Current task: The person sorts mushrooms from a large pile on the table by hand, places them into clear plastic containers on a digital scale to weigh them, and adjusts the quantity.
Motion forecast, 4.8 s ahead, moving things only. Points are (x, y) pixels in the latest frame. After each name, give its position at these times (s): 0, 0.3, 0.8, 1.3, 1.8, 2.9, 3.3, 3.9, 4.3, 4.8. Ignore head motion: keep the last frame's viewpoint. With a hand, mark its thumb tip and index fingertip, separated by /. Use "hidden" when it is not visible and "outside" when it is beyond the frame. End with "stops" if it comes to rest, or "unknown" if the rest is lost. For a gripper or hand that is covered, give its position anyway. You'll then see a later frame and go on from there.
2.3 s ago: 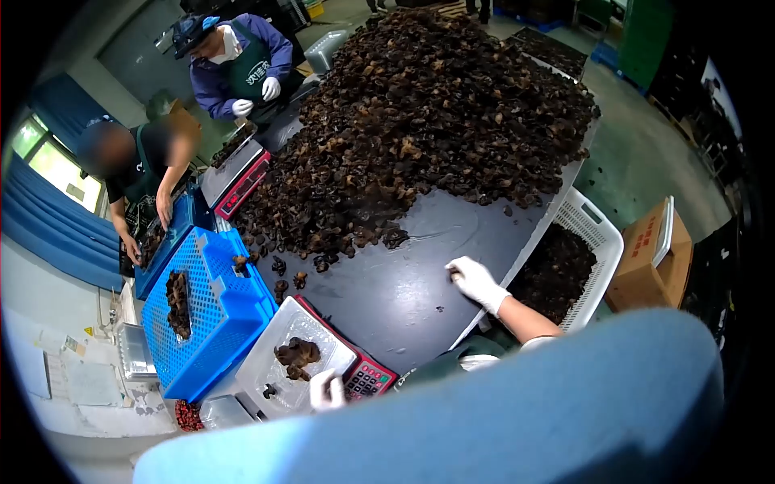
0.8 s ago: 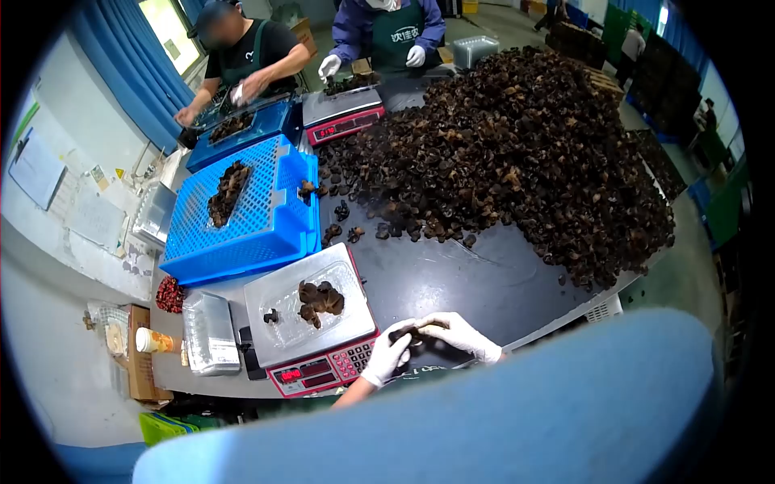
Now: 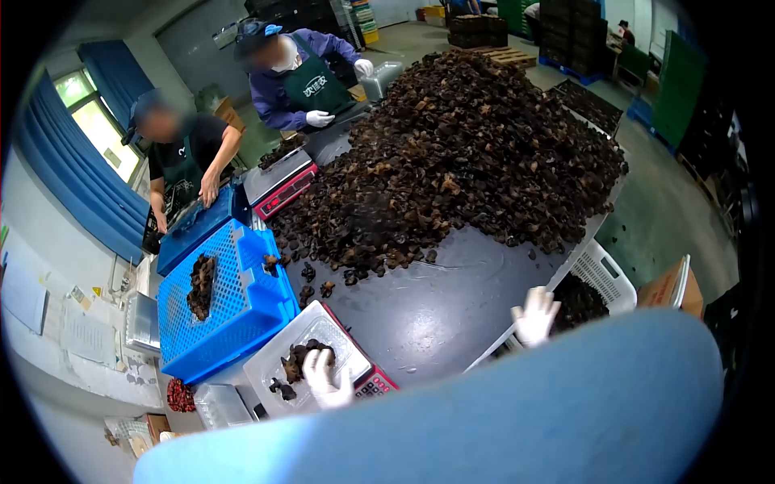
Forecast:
large brown mushroom piece: hidden hidden hidden (433, 278) (431, 318) (405, 323) (413, 315) (435, 322) (457, 325) hidden
left hand: (347, 369)/(326, 352) (433, 361)/(417, 336) (441, 367)/(428, 344) (394, 307)/(374, 294) (425, 335)/(419, 327) (412, 342)/(392, 328) (411, 325)/(401, 315) (417, 319)/(427, 322) (448, 332)/(448, 320) (439, 296)/(436, 282)
right hand: (516, 311)/(537, 289) (532, 277)/(540, 264) (419, 229)/(425, 213) (434, 260)/(433, 252) (460, 320)/(454, 314) (428, 277)/(421, 276) (421, 309)/(412, 299) (437, 306)/(428, 316) (453, 295)/(433, 317) (463, 279)/(455, 284)

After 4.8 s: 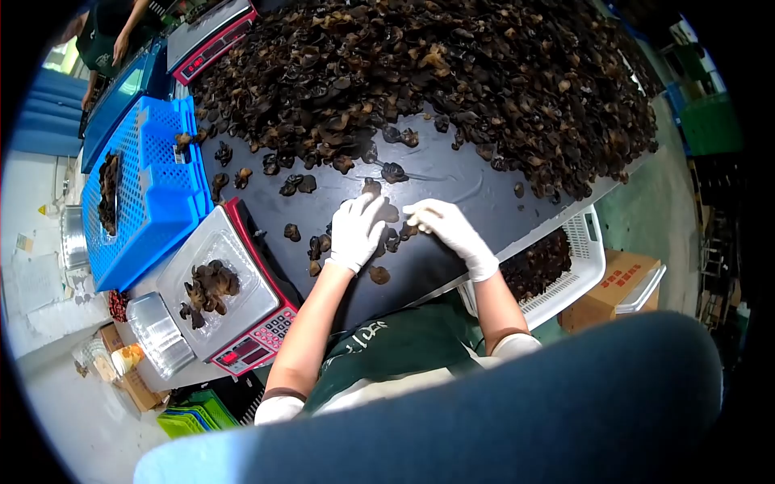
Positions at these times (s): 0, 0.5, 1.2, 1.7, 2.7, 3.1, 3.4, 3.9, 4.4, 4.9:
left hand: (379, 220)/(380, 200) (300, 225)/(293, 214) (295, 187)/(284, 173) (296, 246)/(296, 232) (333, 286)/(329, 282) (339, 285)/(335, 280) (353, 272)/(346, 266) (363, 301)/(360, 296) (374, 311)/(373, 303) (362, 276)/(343, 240)
right hand: (416, 213)/(405, 213) (404, 184)/(400, 172) (358, 189)/(350, 182) (375, 213)/(367, 200) (353, 277)/(358, 271) (377, 284)/(373, 281) (376, 286)/(374, 284) (377, 303)/(379, 298) (379, 299)/(377, 304) (442, 262)/(436, 226)

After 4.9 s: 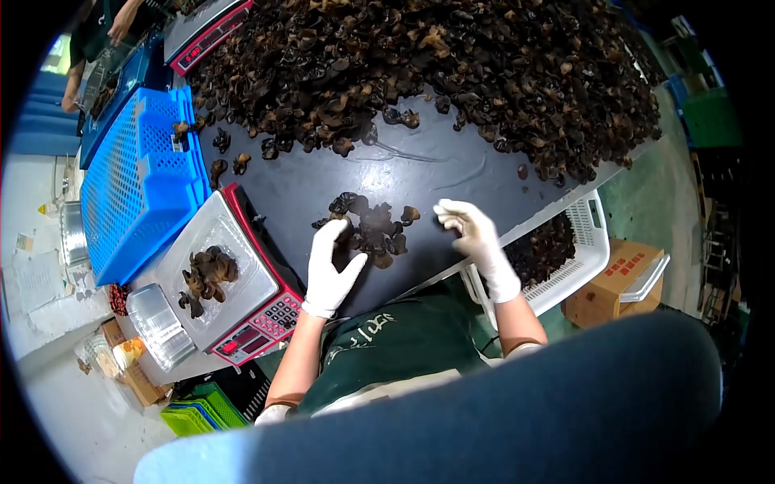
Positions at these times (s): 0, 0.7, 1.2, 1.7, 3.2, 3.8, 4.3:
handful of dark mushrooms: (368, 229) (346, 225) (274, 251) (210, 279) (227, 267) stops
left hand: (363, 258)/(343, 221) (351, 224)/(328, 206) (263, 256)/(235, 243) (200, 306)/(175, 294) (184, 321)/(152, 298) (234, 282)/(199, 243) (240, 283)/(206, 242)
right hand: (445, 241)/(438, 206) (350, 241)/(329, 201) (268, 266)/(233, 245) (210, 303)/(170, 285) (275, 236)/(266, 218) (352, 245)/(343, 226) (270, 246)/(266, 233)

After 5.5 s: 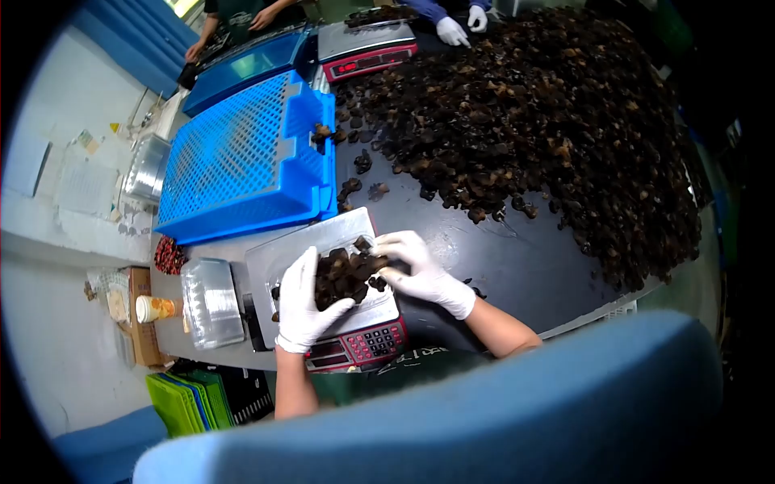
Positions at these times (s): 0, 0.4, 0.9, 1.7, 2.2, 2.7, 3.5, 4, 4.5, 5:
clear plastic tray: (329, 277) (329, 277) (329, 277) (329, 277) (333, 281) (284, 190) (198, 153) stops
clear plastic tray: (212, 302) (212, 302) (212, 302) (212, 302) (212, 302) (212, 302) (209, 302) (202, 291) (312, 287) (312, 282)
handful of dark mushrooms: (337, 275) (337, 275) (337, 275) (337, 275) (337, 279) (286, 188) (199, 153) stops
left hand: (350, 302)/(312, 250) (253, 325)/(227, 309) (263, 337)/(236, 319) (264, 332)/(242, 314) (281, 314)/(268, 303) (230, 221)/(220, 214) (212, 307)/(207, 306) (202, 309)/(201, 309) (313, 331)/(309, 323) (317, 327)/(312, 318)
right hand: (384, 273)/(376, 253) (419, 260)/(414, 246) (391, 232)/(390, 221) (382, 256)/(376, 239) (385, 280)/(379, 258) (325, 183)/(322, 163) (376, 199)/(372, 188) (461, 305)/(471, 285) (385, 205)/(386, 187) (347, 205)/(345, 198)

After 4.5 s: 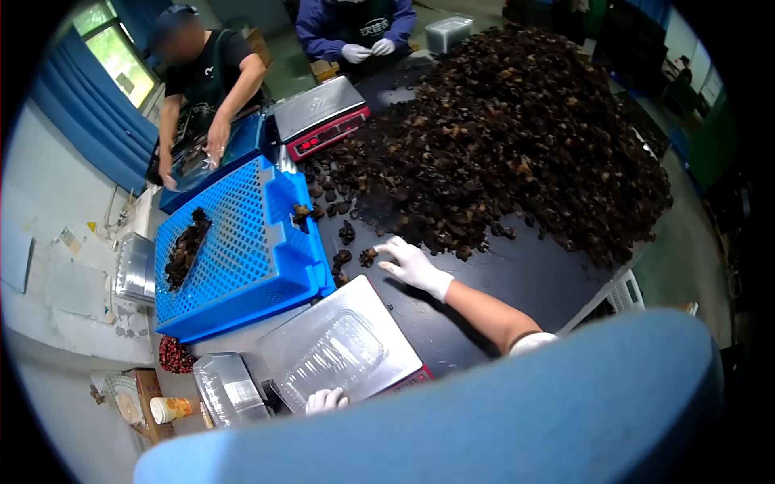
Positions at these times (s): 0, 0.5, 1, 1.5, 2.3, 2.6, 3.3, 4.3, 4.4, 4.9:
clear plastic tray: (332, 359) (331, 354) (333, 357) (338, 354) (368, 337) stops
small bunch of dark mushrooms: (352, 258) (338, 262) (370, 238) (358, 346) (362, 337) stops
handful of dark mushrooms: hidden hidden hidden hidden hidden hidden (473, 264) (483, 305) stops
left hand: (344, 399)/(339, 394) (348, 395)/(341, 387) (347, 394)/(345, 388) (350, 387)/(349, 381) (482, 300)/(476, 281) (443, 228)/(425, 216) (453, 266)/(441, 250) (488, 349)/(481, 339) (473, 347)/(468, 339) (463, 342)/(455, 331)
right hand: (380, 268)/(377, 251) (343, 277)/(339, 270) (362, 232)/(363, 235) (367, 352)/(357, 337) (563, 308)/(563, 308) (516, 233)/(512, 229) (511, 248)/(508, 225) (536, 292)/(534, 285) (537, 287)/(534, 281) (491, 265)/(484, 250)

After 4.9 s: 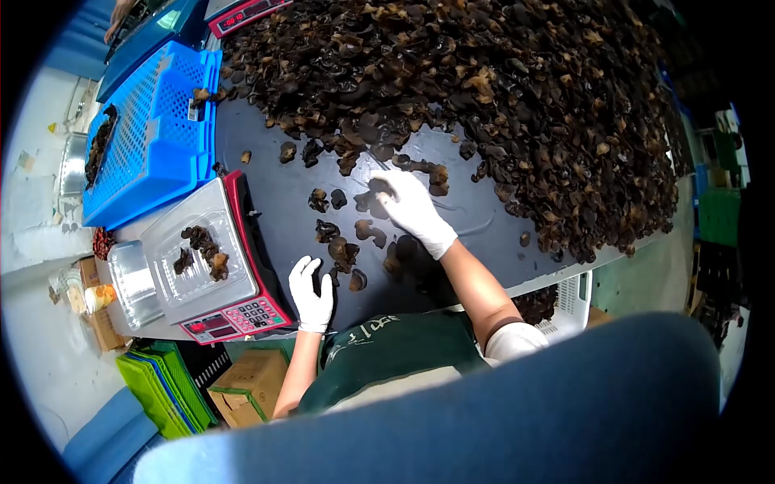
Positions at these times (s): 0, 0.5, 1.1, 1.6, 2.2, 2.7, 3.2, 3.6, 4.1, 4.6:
handful of dark mushrooms: (366, 240) (377, 242) (385, 245) (390, 240) (432, 246) (432, 246) (432, 246) (432, 246) (432, 246) (439, 253)
left hand: (325, 277)/(317, 262) (335, 251)/(323, 230) (347, 251)/(342, 229) (359, 224)/(352, 211) (317, 243)/(307, 225) (312, 235)/(303, 218) (356, 167)/(349, 151) (342, 176)/(339, 168) (376, 196)/(379, 182) (360, 256)/(375, 238)
right hand: (380, 195)/(376, 173) (457, 229)/(453, 209) (426, 199)/(430, 177) (427, 188)/(433, 171) (401, 172)/(410, 171) (453, 189)/(454, 200) (395, 160)/(403, 146) (402, 170)/(405, 168) (448, 216)/(443, 200) (412, 282)/(395, 254)

